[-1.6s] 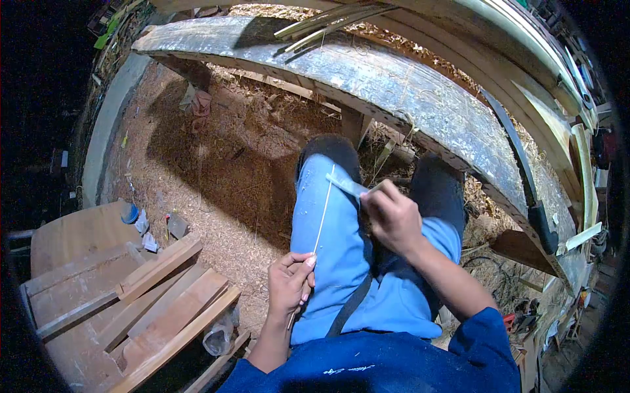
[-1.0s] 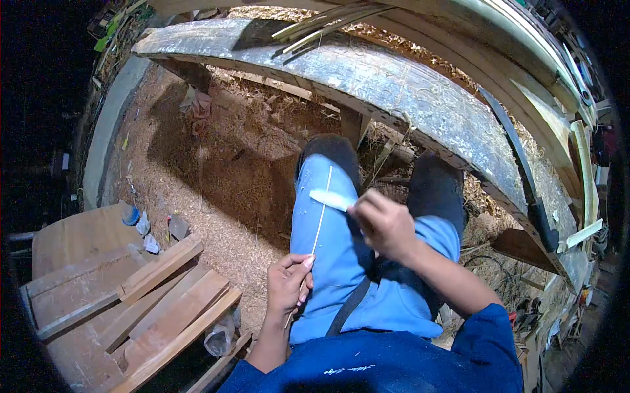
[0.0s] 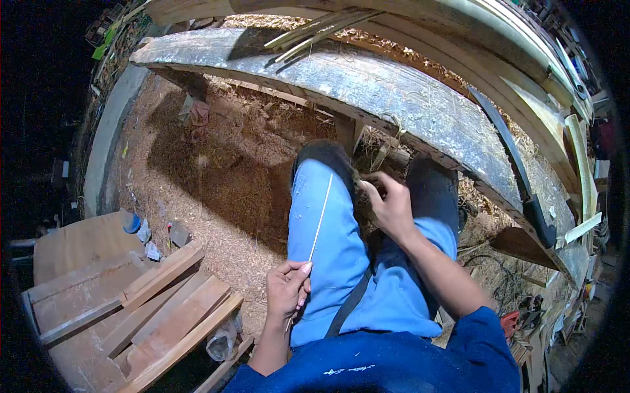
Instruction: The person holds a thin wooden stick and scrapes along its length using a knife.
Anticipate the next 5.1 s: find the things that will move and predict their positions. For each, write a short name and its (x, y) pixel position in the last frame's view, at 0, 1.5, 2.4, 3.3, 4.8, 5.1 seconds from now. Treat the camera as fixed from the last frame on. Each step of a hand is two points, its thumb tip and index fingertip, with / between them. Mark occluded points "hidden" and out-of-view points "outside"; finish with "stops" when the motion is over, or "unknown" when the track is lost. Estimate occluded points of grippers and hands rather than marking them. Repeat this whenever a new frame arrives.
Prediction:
thin wooden stick: (315, 241) (318, 212) stops
small knife: (362, 182) (341, 236) (335, 245) (333, 234) (338, 227) (339, 221)
left hand: (309, 265)/(312, 267) (308, 242)/(314, 245) stops
right hand: (355, 188)/(365, 182) (343, 245)/(347, 236) (334, 255)/(349, 253) (334, 242)/(350, 241) (341, 233)/(356, 235) (341, 231)/(358, 231)

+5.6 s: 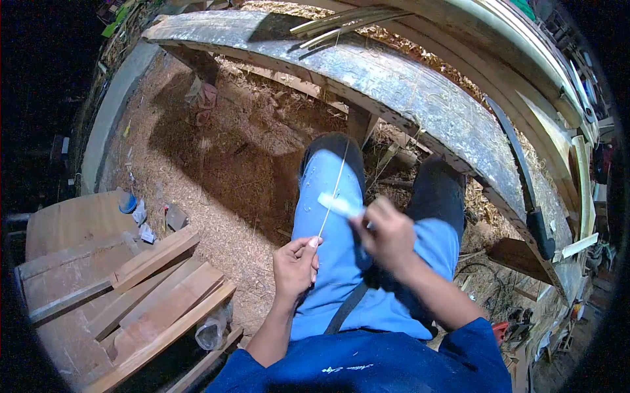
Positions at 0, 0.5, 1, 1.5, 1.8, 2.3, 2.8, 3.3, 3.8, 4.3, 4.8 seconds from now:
thin wooden stick: (328, 209) (326, 212) (328, 217) (325, 213) (328, 209) (326, 207) (327, 207) (325, 218) (320, 226) (318, 233) (312, 221)
small knife: (350, 210) (364, 186) (376, 178) (358, 197) (337, 251) (341, 247) (343, 241) (353, 215) (366, 185) (367, 172) (379, 169)
left hand: (315, 238)/(321, 241) (312, 242)/(318, 246) (313, 250)/(317, 250) (312, 245)/(318, 248) (314, 245)/(319, 248) (312, 242)/(319, 244) (313, 242)/(319, 244) (312, 244)/(320, 247) (303, 263)/(312, 268) (298, 274)/(305, 281) (294, 266)/(303, 271)
right hand: (352, 222)/(368, 223) (367, 193)/(380, 196) (380, 184)/(391, 187) (365, 205)/(370, 202) (344, 264)/(350, 257) (348, 258)/(354, 252) (350, 257)/(355, 253) (359, 235)/(362, 227) (372, 201)/(376, 196) (375, 184)/(376, 175) (384, 175)/(394, 188)

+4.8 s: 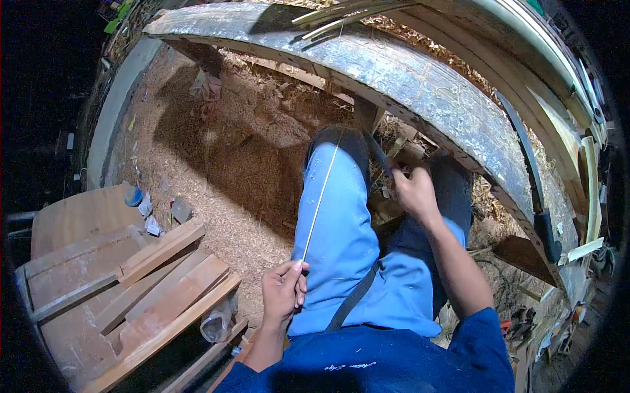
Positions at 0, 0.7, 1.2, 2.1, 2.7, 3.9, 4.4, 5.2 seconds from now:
thin wooden stick: (316, 216) (325, 205) (332, 205) (333, 210) (335, 208) (334, 208) (335, 207) (336, 218)
small knife: (386, 163) (363, 227) (346, 250) (340, 252) (346, 239) (347, 235) (362, 210) (369, 179)
left hand: (297, 262)/(307, 266) (310, 249)/(315, 249) (316, 247)/(323, 249) (317, 249)/(322, 250) (318, 247)/(323, 246) (317, 249)/(323, 248) (316, 248)/(323, 248) (311, 259)/(317, 258)
right hand: (390, 170)/(401, 182) (361, 243)/(360, 226) (359, 266)/(346, 244) (360, 271)/(342, 250) (364, 262)/(348, 239) (360, 251)/(348, 234) (371, 226)/(363, 209) (380, 191)/(371, 174)

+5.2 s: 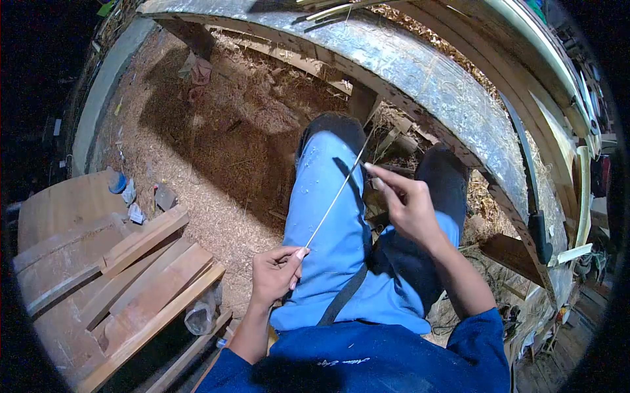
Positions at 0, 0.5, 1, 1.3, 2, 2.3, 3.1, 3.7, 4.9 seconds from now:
thin wooden stick: (329, 209) (329, 208) (327, 212) (328, 212) (326, 213) (327, 212) (331, 208) (330, 204) (311, 195)
small knife: (367, 170) (329, 233) (334, 222) (318, 245) (316, 247) (324, 239) (342, 189) (355, 145) (341, 133)
left hand: (302, 252)/(308, 250) (302, 251)/(308, 249) (298, 252)/(303, 252) (298, 252)/(303, 251) (299, 252)/(305, 253) (301, 251)/(307, 253) (312, 246)/(310, 249) (309, 239)/(312, 242) (296, 231)/(301, 227)
right hand: (378, 182)/(369, 164) (341, 242)/(329, 231) (345, 233)/(334, 221) (335, 253)/(322, 243) (338, 252)/(327, 240) (336, 252)/(324, 239) (353, 199)/(347, 179) (365, 158)/(363, 149) (349, 144)/(348, 132)

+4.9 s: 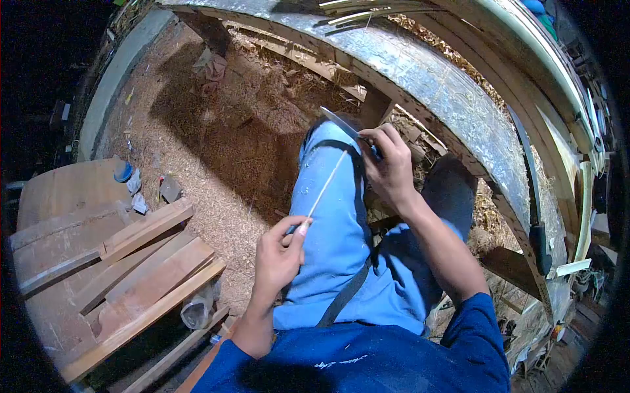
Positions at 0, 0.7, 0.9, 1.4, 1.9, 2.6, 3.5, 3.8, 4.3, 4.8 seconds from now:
small knife: (354, 136) (356, 138) (355, 139) (344, 164) (346, 154) (343, 159) (354, 136) (331, 188) (342, 159) (327, 195)
left hand: (305, 227)/(309, 224) (308, 214)/(311, 219) (308, 219)/(312, 223) stops
right hand: (361, 147)/(361, 134) (363, 153)/(360, 134) (364, 155)/(358, 133) (357, 180)/(342, 164) (360, 171)/(342, 151) (356, 177)/(339, 155) (364, 166)/(349, 145) (346, 202)/(327, 185) (356, 178)/(340, 156) (344, 207)/(325, 190)

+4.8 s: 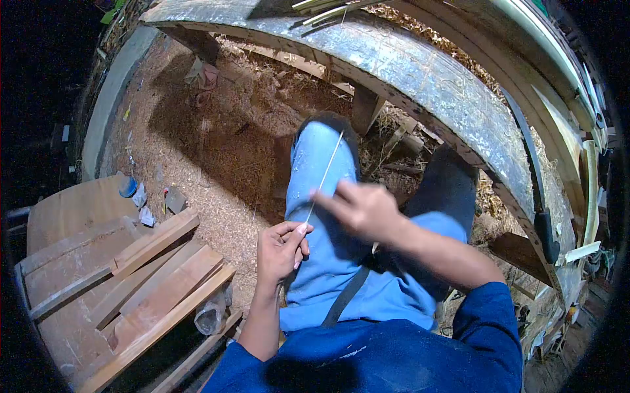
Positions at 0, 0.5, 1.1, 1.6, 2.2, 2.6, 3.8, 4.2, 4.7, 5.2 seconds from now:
small knife: (319, 197) (341, 144) (340, 140) (314, 200) (319, 190) (313, 202) (362, 130) (348, 175) (329, 198) (340, 185)
left hand: (304, 224)/(311, 230) (305, 223)/(312, 231) (303, 224)/(311, 231) (303, 224)/(311, 229) (304, 222)/(312, 229) (304, 222)/(311, 228) (304, 228)/(311, 233) (304, 236)/(312, 232) (306, 233)/(312, 225) (301, 237)/(307, 231)
right hand: (338, 208)/(317, 193) (357, 166)/(338, 144) (358, 162)/(339, 137) (336, 212)/(312, 196) (343, 196)/(322, 178) (340, 209)/(318, 192) (368, 141)/(372, 144) (351, 180)/(343, 165) (344, 213)/(329, 198) (352, 196)/(340, 180)

